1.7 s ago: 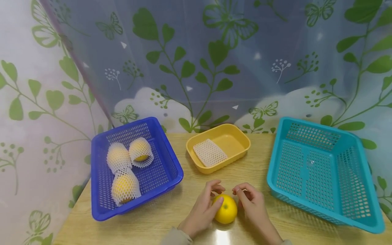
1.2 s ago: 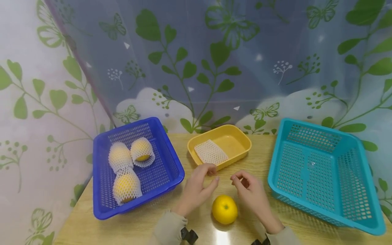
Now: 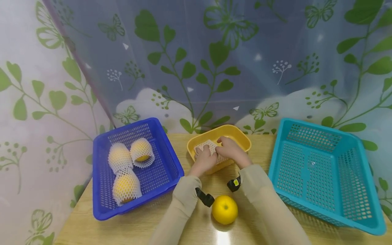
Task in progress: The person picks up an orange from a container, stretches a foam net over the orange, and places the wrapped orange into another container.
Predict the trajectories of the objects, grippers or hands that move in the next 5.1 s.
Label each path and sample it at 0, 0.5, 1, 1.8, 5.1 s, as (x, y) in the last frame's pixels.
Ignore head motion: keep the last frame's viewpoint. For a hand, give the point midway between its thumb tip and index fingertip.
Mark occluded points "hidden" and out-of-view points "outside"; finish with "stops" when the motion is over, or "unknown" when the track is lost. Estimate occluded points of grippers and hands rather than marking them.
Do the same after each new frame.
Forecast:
white foam net sleeve: (209, 150) (210, 149) (212, 147) (211, 135) (220, 196)
left hand: (211, 146) (209, 144) (211, 144) (212, 134) (214, 183)
right hand: (217, 144) (219, 149) (221, 148) (217, 133) (229, 184)

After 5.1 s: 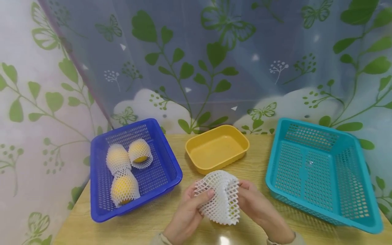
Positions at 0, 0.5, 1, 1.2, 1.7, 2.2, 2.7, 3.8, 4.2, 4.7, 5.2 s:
orange: (224, 208) (224, 208) (224, 208) (224, 208) (224, 208) (224, 208) (223, 208) (218, 204) (215, 204) stops
white foam net sleeve: (219, 197) (219, 199) (224, 205) (225, 207) (224, 211) (224, 212) (225, 211) (218, 208) (216, 208) stops
left hand: (212, 184) (212, 182) (205, 185) (206, 188) (208, 193) (206, 193) (216, 196) (219, 200) stops
right hand: (227, 184) (227, 178) (232, 182) (232, 185) (230, 193) (230, 193) (233, 196) (223, 191) (222, 193) stops

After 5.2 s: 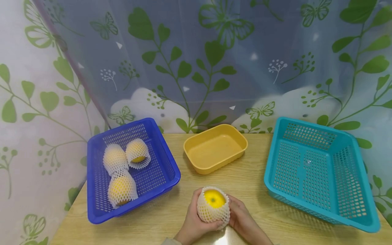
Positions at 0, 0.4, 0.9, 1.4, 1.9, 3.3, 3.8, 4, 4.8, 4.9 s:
orange: (213, 205) (210, 205) (212, 208) (215, 208) (216, 203) (218, 197) (210, 195) (206, 193) (158, 170) (151, 167)
white foam net sleeve: (213, 208) (211, 209) (214, 212) (217, 211) (217, 206) (219, 199) (211, 196) (207, 195) (159, 171) (153, 168)
left hand: (215, 200) (211, 200) (212, 200) (212, 196) (206, 195) (207, 189) (203, 183) (203, 182) (161, 162) (155, 159)
right hand: (221, 195) (224, 193) (222, 196) (224, 198) (225, 195) (229, 193) (222, 189) (217, 188) (191, 164) (187, 162)

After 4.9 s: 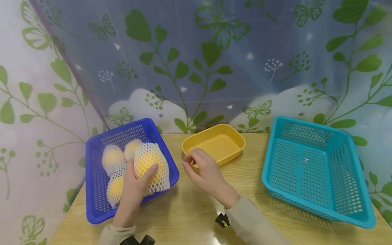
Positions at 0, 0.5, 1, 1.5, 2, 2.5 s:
white foam net sleeve: (151, 168) (146, 166) (149, 171) (148, 171) (149, 173) (143, 166)
left hand: (153, 159) (148, 160) (150, 166) (152, 167) (149, 163) unknown
right hand: (185, 161) (175, 161) stops

